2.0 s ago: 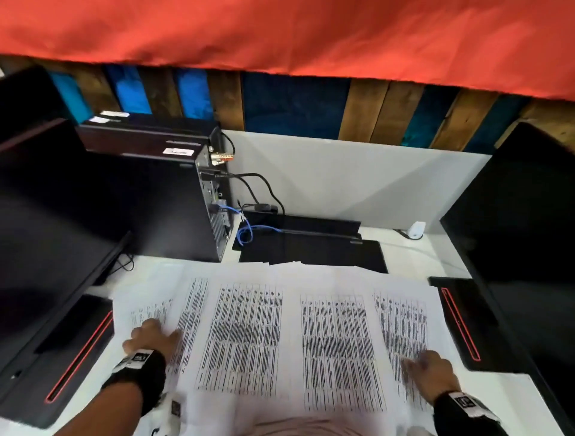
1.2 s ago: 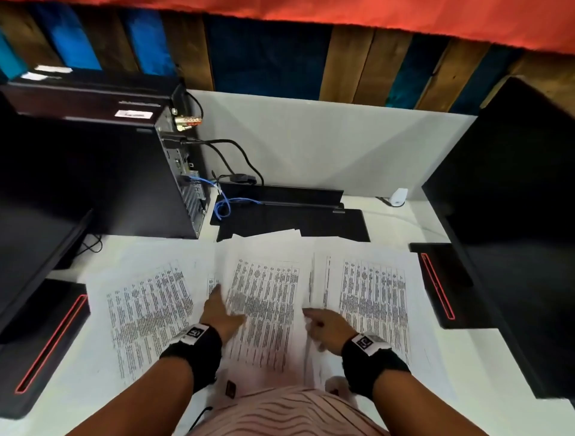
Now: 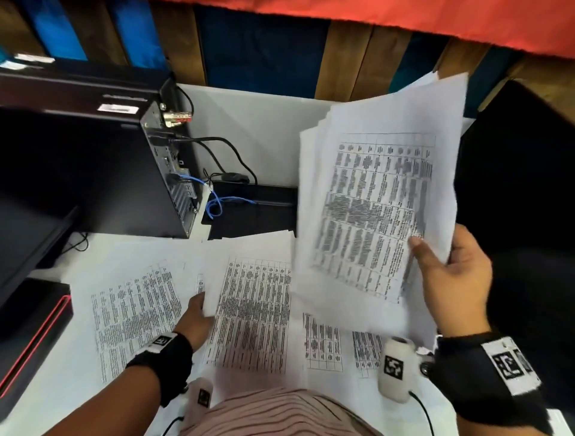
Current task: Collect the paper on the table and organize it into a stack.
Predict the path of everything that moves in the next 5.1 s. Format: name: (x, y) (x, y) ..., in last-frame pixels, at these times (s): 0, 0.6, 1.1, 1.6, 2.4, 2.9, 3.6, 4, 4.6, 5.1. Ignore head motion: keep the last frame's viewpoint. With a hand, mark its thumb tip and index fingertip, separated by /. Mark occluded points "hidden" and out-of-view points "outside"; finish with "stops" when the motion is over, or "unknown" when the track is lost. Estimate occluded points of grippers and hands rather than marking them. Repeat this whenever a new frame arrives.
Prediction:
stack of printed papers: (252, 310) (261, 301) (292, 303) (299, 311) (301, 312) (301, 313) (283, 312) (296, 310) (287, 315) (290, 314)
bunch of printed sheets: (137, 322) (137, 322) (137, 322) (137, 322) (165, 319) (131, 308) (272, 308) hidden hidden hidden
left hand: (215, 315)/(207, 295) (226, 318)/(211, 293) (255, 326)/(243, 294) (229, 302)/(223, 297) (158, 326)/(123, 315) (82, 318)/(82, 306) (255, 320)/(229, 288) (205, 313)/(182, 303) (217, 319)/(219, 296) (217, 306)/(223, 296)
right hand: (414, 237)/(421, 221) (306, 313)/(301, 308) (329, 303)/(332, 296) (334, 317)/(346, 306) (334, 320)/(344, 309) (334, 320)/(343, 307) (348, 294)/(347, 299) (326, 324)/(336, 311) (324, 319)/(332, 306) (307, 327)/(321, 305)

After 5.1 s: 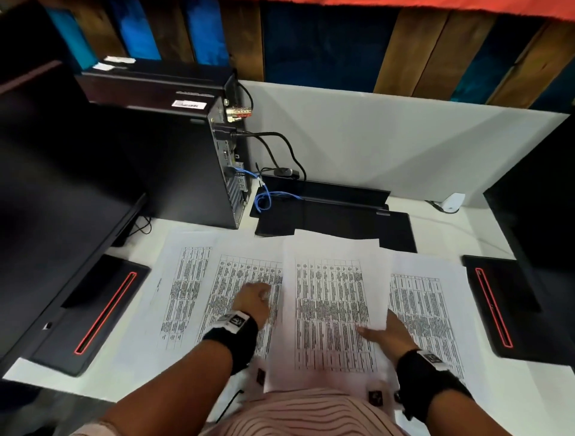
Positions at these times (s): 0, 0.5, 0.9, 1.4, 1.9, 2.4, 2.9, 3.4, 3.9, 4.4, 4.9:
stack of printed papers: (332, 314) (333, 314) (332, 313) (331, 313) (333, 313) (335, 364) (323, 315) (324, 313) (318, 312) (337, 318) (324, 318)
bunch of printed sheets: (186, 295) (186, 295) (208, 313) (199, 311) (194, 235) (307, 246) hidden hidden hidden hidden hidden
bunch of printed sheets: hidden hidden hidden hidden (237, 313) (237, 313) (237, 313) (237, 311) (237, 303) (294, 239) hidden
left hand: (262, 297)/(268, 288) (223, 304)/(206, 301) (193, 307)/(138, 300) (172, 309)/(159, 305) (155, 243)/(132, 233) (261, 241)/(246, 229) (285, 317)/(276, 291) (224, 303)/(188, 291) (225, 288)/(214, 279) (251, 222)/(228, 206) (310, 311)/(280, 293)
right hand: (350, 330)/(365, 308) (351, 329)/(365, 310) (352, 330)/(365, 311) (351, 329)/(366, 314) (354, 331)/(368, 316) (362, 310)/(370, 310) (370, 302)/(380, 308) (364, 335)/(373, 319) (363, 333)/(376, 320) (366, 335)/(379, 316) (365, 308)/(372, 301)

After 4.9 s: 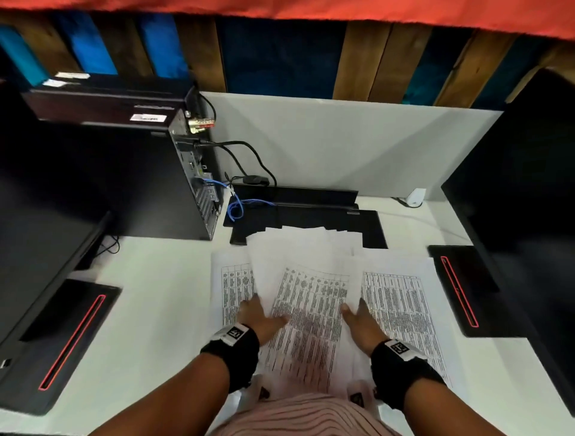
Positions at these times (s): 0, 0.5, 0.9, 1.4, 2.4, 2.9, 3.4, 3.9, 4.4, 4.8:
stack of printed papers: (304, 319) (296, 321) (280, 324) (271, 319) (269, 317) (264, 317) (262, 317) (262, 317) (269, 309) (267, 310)
bunch of printed sheets: (400, 321) (400, 321) (400, 321) (400, 321) (400, 321) (406, 326) (395, 317) (373, 236) hidden hidden
left hand: (289, 314)/(259, 299) (214, 312)/(205, 305) (222, 306)/(214, 300) (241, 284)/(220, 296) (217, 302)/(219, 304) (232, 311)/(212, 310) (237, 317)/(206, 309) (238, 318)/(214, 310) (241, 302)/(214, 305) (236, 312)/(210, 307)
right hand: (343, 305)/(349, 297) (341, 322)/(343, 302) (321, 322)/(323, 306) (307, 312)/(318, 293) (314, 316)/(323, 290) (436, 332)/(470, 340) (430, 307)/(436, 304) (416, 232)/(422, 222) (308, 316)/(314, 289) (340, 308)/(363, 299)

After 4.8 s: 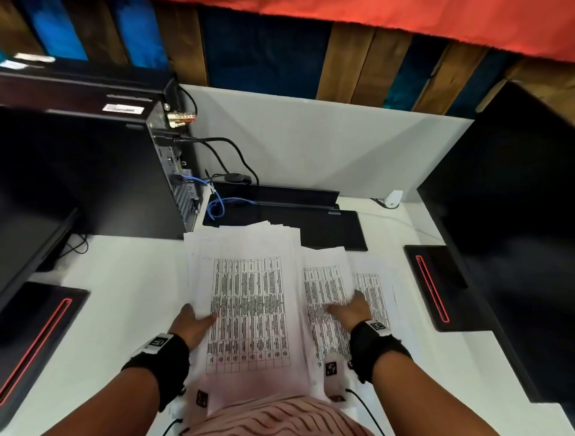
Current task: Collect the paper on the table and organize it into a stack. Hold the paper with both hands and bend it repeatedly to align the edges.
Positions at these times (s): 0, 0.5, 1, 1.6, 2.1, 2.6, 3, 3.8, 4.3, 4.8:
stack of printed papers: (248, 310) (247, 312) (253, 312) (248, 318) (247, 319) (230, 318) (245, 321) (250, 310) (252, 311) (238, 318)
bunch of printed sheets: (327, 310) (348, 249) hidden hidden hidden hidden hidden hidden hidden hidden
bunch of printed sheets: (374, 301) (374, 301) (374, 301) (356, 320) (377, 262) (281, 287) (253, 287) hidden hidden hidden
printed sheet: hidden hidden hidden hidden (331, 329) (331, 329) (331, 329) (326, 321) (340, 303) (271, 281)
left hand: (216, 313)/(189, 309) (213, 318)/(198, 318) (214, 290)/(198, 302) (216, 322)/(189, 311) (211, 323)/(189, 311) (204, 309)/(188, 306) (198, 300)/(197, 307) (212, 327)/(195, 314) (212, 330)/(199, 314) (210, 290)/(199, 307)
right hand: (322, 307)/(344, 297) (380, 245)/(382, 242) (282, 301)/(297, 282) (367, 332)/(407, 337) (410, 262)/(414, 245) (320, 276)/(317, 265) (298, 274)/(294, 261) (327, 323)/(354, 319) (372, 287)/(372, 287) (307, 271)/(316, 272)

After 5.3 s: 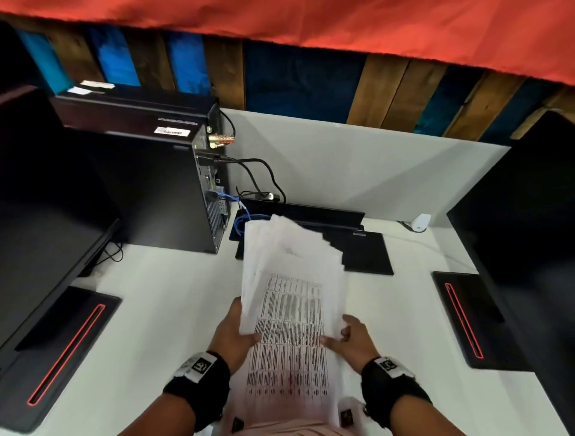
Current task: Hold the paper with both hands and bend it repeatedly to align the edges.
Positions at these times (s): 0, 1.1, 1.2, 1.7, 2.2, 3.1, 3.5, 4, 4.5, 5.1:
stack of printed papers: (289, 325) (331, 272) (328, 269) (326, 277) (321, 277) (326, 279) (330, 277) (327, 280) (317, 278) (313, 273)
left hand: (261, 334)/(254, 299) (295, 267)/(281, 230) (291, 255)/(278, 223) (292, 219)/(267, 202) (273, 211)/(263, 214) (286, 231)/(277, 222) (300, 268)/(277, 222) (304, 286)/(293, 256) (291, 285)/(283, 251) (291, 260)/(258, 223)
right hand: (313, 338)/(342, 318) (370, 263)/(424, 219) (366, 261)/(396, 224) (365, 262)/(396, 229) (360, 258)/(394, 229) (360, 269)/(389, 235) (373, 268)/(439, 235) (374, 269)/(393, 239) (352, 282)/(365, 237) (345, 278)/(351, 252)

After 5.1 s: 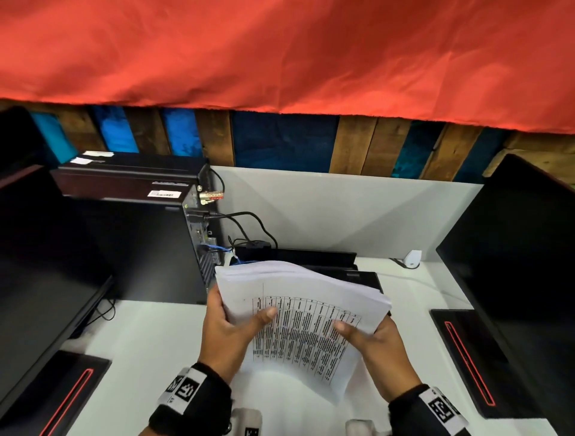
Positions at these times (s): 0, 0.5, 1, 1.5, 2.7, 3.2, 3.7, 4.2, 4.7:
stack of printed papers: (301, 325) (308, 321) (303, 323) (307, 321) (304, 311) (303, 308) (310, 316) (315, 326) (316, 326)
left hand: (277, 315)/(245, 277) (278, 291)/(243, 247) (269, 269)/(250, 252) (258, 266)/(260, 265) (271, 301)/(245, 252) (267, 252)/(253, 237) (287, 310)/(267, 266) (292, 316)/(286, 281) (295, 310)/(282, 277)
right hand: (334, 328)/(339, 300) (330, 336)/(343, 295) (339, 313)/(370, 270) (336, 313)/(380, 276) (343, 307)/(377, 273) (336, 300)/(351, 270) (337, 328)/(360, 281) (340, 315)/(348, 287) (348, 312)/(355, 280)

